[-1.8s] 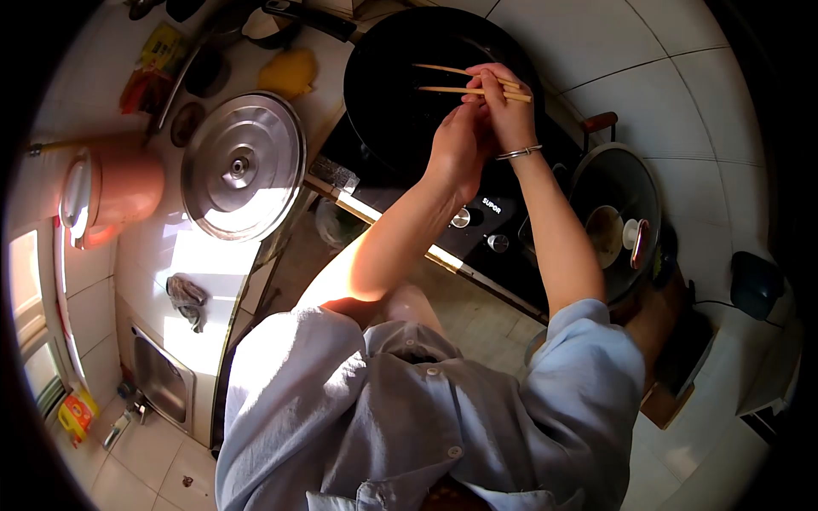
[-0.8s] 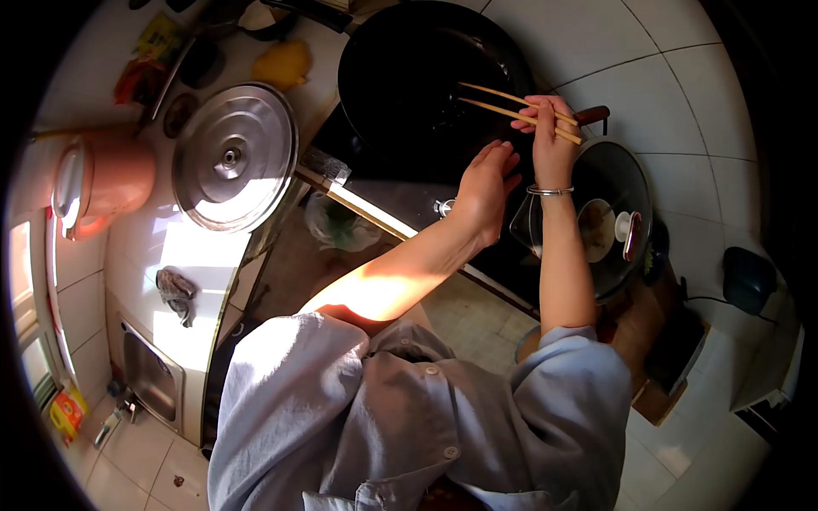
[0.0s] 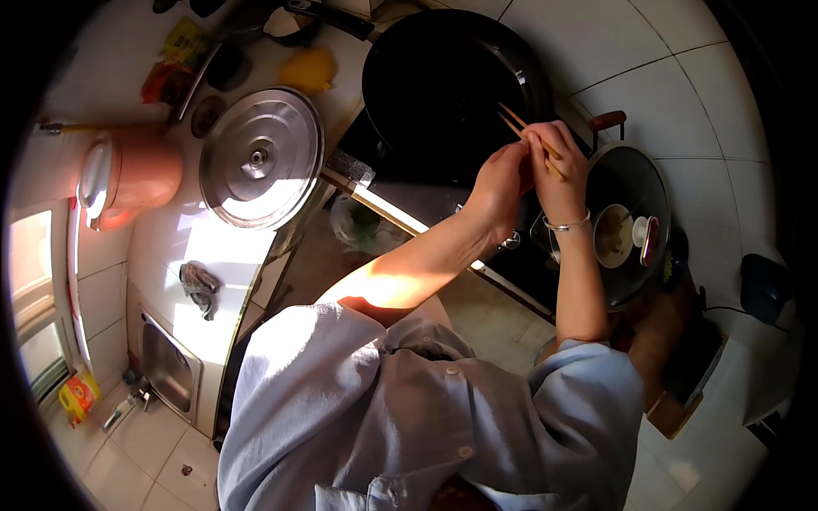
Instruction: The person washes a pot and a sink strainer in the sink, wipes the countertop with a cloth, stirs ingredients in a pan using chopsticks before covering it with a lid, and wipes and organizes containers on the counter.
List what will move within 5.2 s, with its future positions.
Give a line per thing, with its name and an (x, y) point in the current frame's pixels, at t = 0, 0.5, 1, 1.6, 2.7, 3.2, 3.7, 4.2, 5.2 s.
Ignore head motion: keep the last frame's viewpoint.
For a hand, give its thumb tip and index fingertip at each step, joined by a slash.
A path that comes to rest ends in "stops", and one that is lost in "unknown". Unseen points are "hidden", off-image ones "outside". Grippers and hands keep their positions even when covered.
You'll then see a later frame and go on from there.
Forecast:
pair of wooden chopsticks: (533, 141) (389, 159) (359, 161) (359, 148) hidden hidden (363, 155) stops
large steel pan lid: (261, 158) (261, 158) (261, 158) (261, 158) (258, 162) (255, 172) (510, 86) (455, 90) (448, 82)
left hand: (527, 138)/(549, 144) (397, 188)/(416, 197) (363, 173)/(373, 176) (368, 180)/(360, 166) (216, 191)/(189, 190) (212, 222)/(207, 218) (354, 136)/(357, 111) (369, 123)/(356, 95) (346, 123)/(331, 87)
right hand: (543, 131)/(539, 128) (415, 245)/(406, 228) (371, 208)/(368, 187) (372, 195)/(366, 176) (301, 165)/(326, 135) (320, 158)/(319, 149) (493, 127)/(476, 99) (471, 80)/(478, 57) (425, 65)/(434, 36)

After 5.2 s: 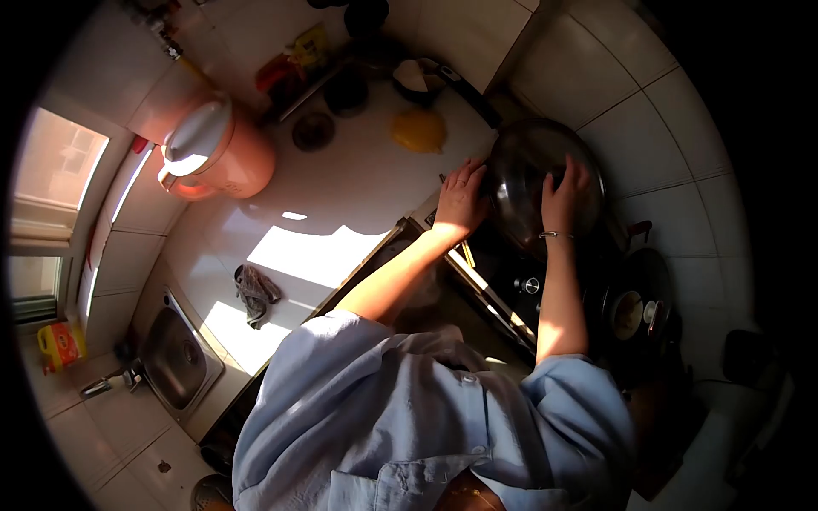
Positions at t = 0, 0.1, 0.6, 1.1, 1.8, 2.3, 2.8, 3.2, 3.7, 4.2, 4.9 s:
yellow flower-shaped lid: (418, 130) (418, 130) (413, 130) (379, 172) (349, 226) (353, 136) (351, 144) (308, 201) (296, 217) stops
black seasoning container with white compartments: (417, 79) (417, 79) (422, 81) (388, 107) (337, 142) (337, 142) (337, 142) (302, 212) (305, 231) stops
gray dishcloth: (257, 294) (257, 294) (257, 294) (257, 294) (257, 294) (257, 294) (257, 294) (257, 294) (263, 284) (350, 256) (352, 206)
left hand: (480, 196)/(480, 165) (453, 176)/(445, 145) (412, 134)/(408, 113) (374, 191)/(365, 158) (326, 234)/(318, 221) (328, 136)/(329, 133) (327, 145)/(324, 133) (287, 202)/(283, 190) (258, 294)/(246, 281) (319, 276)/(320, 264) (310, 226)/(275, 201)
right hand: (547, 172)/(560, 154) (493, 162)/(501, 142) (427, 107)/(441, 102) (395, 149)/(406, 151) (371, 231)/(373, 214) (375, 138)/(379, 134) (370, 153)/(379, 142) (336, 220)/(340, 199) (349, 250)/(347, 232) (343, 268)/(334, 246) (331, 202)/(321, 193)

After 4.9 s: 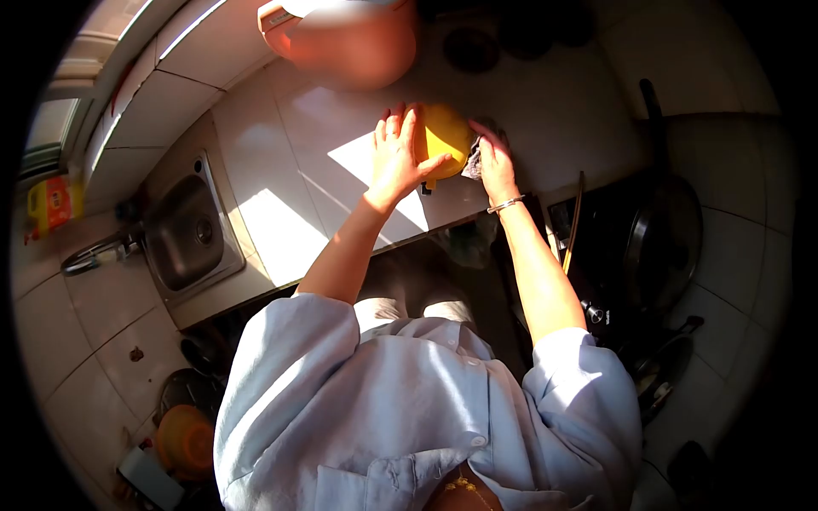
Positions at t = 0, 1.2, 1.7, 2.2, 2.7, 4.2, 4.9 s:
yellow flower-shaped lid: (436, 141) (414, 154) (427, 155) (427, 154) (447, 149) (462, 147) (472, 156)
black seasoning container with white compartments: (435, 158) hidden (424, 172) (422, 170) (444, 166) (466, 164) (472, 171)
gray dishcloth: (481, 151) (421, 118) (474, 177) (453, 131) (442, 220) hidden (431, 131)
left hand: (443, 158)/(413, 108) (433, 171)/(389, 114) (435, 171)/(407, 117) (437, 170)/(413, 119) (459, 160)/(423, 113) (442, 102)/(449, 100) (480, 110)/(479, 102)
right hand: (477, 142)/(470, 125) (417, 126)/(414, 119) (478, 176)/(478, 163) (458, 142)/(460, 135) (454, 206)/(452, 200) (467, 148)/(469, 119) (482, 144)/(499, 115)

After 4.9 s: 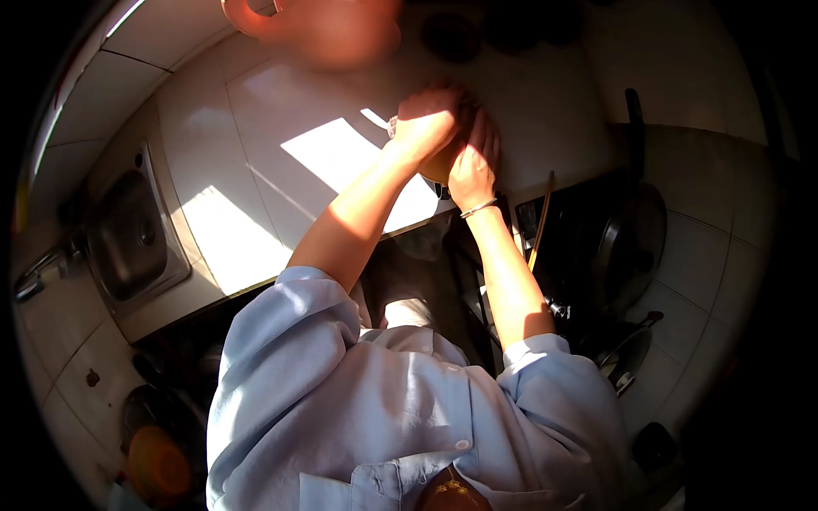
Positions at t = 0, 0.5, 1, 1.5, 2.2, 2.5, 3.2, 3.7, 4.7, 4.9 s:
yellow flower-shaped lid: (446, 153) (451, 136) (461, 140) (445, 132) (425, 145) (427, 150) stops
gray dishcloth: (403, 123) (424, 123) (409, 129) (468, 136) (374, 105) (409, 113) (408, 108) (401, 109) (412, 95) (436, 116)
left hand: (461, 103)/(460, 94) (439, 169)/(450, 145) (466, 117)/(474, 89) (481, 174)/(503, 153) (377, 111)/(371, 99) (421, 120)/(428, 100) (418, 116)/(428, 93) (416, 112)/(423, 96) (463, 107)/(467, 99) (442, 109)/(450, 97)
right hand: (459, 140)/(482, 111) (461, 139)/(472, 111) (487, 124)/(498, 106) (481, 147)/(480, 130) (470, 136)/(467, 122) (442, 133)/(459, 111) (439, 133)/(457, 111) (435, 136)/(453, 115) (441, 134)/(464, 109) (440, 138)/(468, 110)

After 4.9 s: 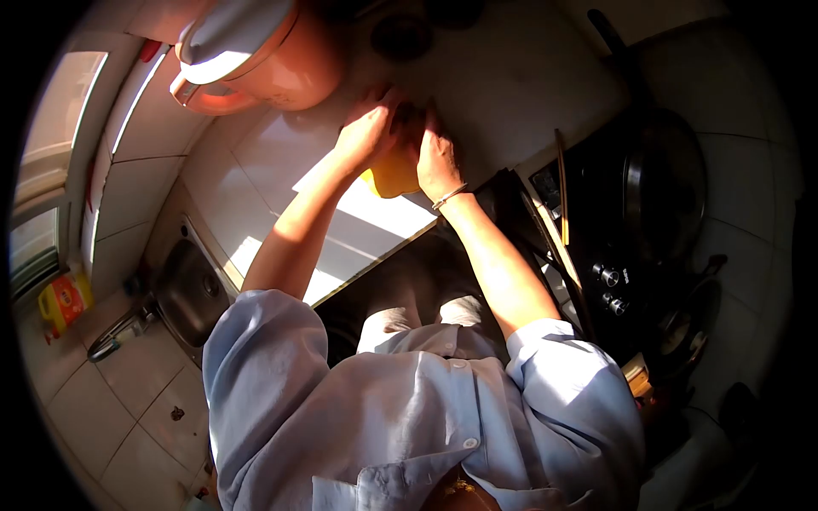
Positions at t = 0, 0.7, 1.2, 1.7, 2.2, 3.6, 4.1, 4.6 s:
yellow flower-shaped lid: (396, 160) (397, 149) (521, 63) (556, 10) (555, 1) stops
black seasoning container with white compartments: hidden (399, 164) (519, 78) (553, 23) (550, 15) stops
gray dishcloth: (400, 120) (300, 174) stops
small dark round jar: (454, 11) (454, 11) (454, 11) (454, 11) (454, 11) (455, 51) stops
small round metal lid: (401, 37) (401, 37) (401, 37) (401, 37) (401, 37) (401, 37) (401, 37) (391, 22)
left hand: (397, 113)/(398, 99) (372, 178)/(360, 161) (504, 68)/(488, 55) (541, 8)/(529, 2) (505, 1)/outside (457, 76)/(428, 32) (391, 58)/(374, 51) (378, 41)/(372, 29)
right hand: (413, 138)/(429, 102) (441, 154)/(449, 148) (553, 82)/(542, 84) (577, 39)/(570, 41) (545, 35)/(539, 35) (469, 65)/(471, 65) (417, 18)/(422, 3) (418, 7)/(417, 4)

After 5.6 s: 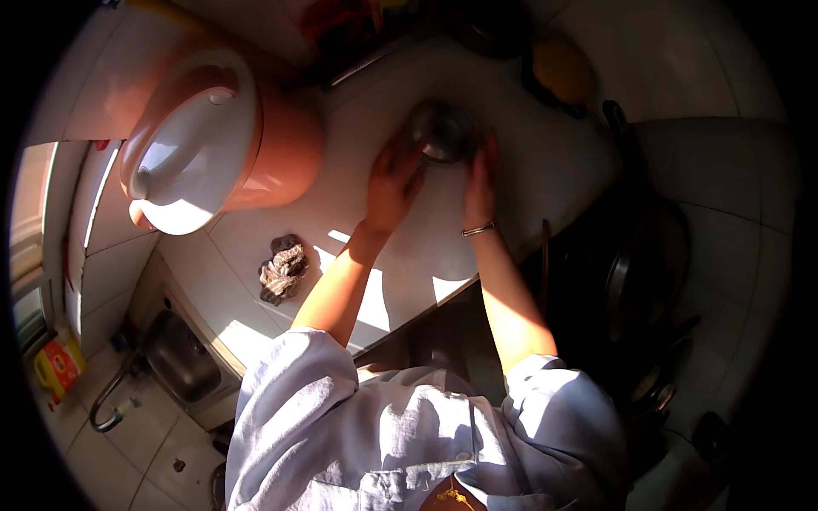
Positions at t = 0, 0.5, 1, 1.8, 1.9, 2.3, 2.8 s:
gray dishcloth: (282, 268) (282, 268) (282, 268) (300, 299) (303, 303) (444, 383) (542, 482)
small dark round jar: (445, 141) (435, 81) (440, 90) hidden hidden hidden hidden
small round metal lid: (442, 132) (434, 70) (441, 76) hidden hidden hidden hidden
left hand: (418, 166)/(425, 140) (420, 95)/(419, 67) (434, 122)/(426, 90) (285, 309)/(286, 289) (302, 315)/(304, 295) (456, 419)/(469, 412) (545, 493)/(549, 491)
right hand: (484, 147)/(486, 130) (478, 76)/(473, 68) (503, 101)/(480, 84) (292, 304)/(295, 295) (308, 315)/(311, 310) (464, 401)/(445, 390) (537, 490)/(540, 485)

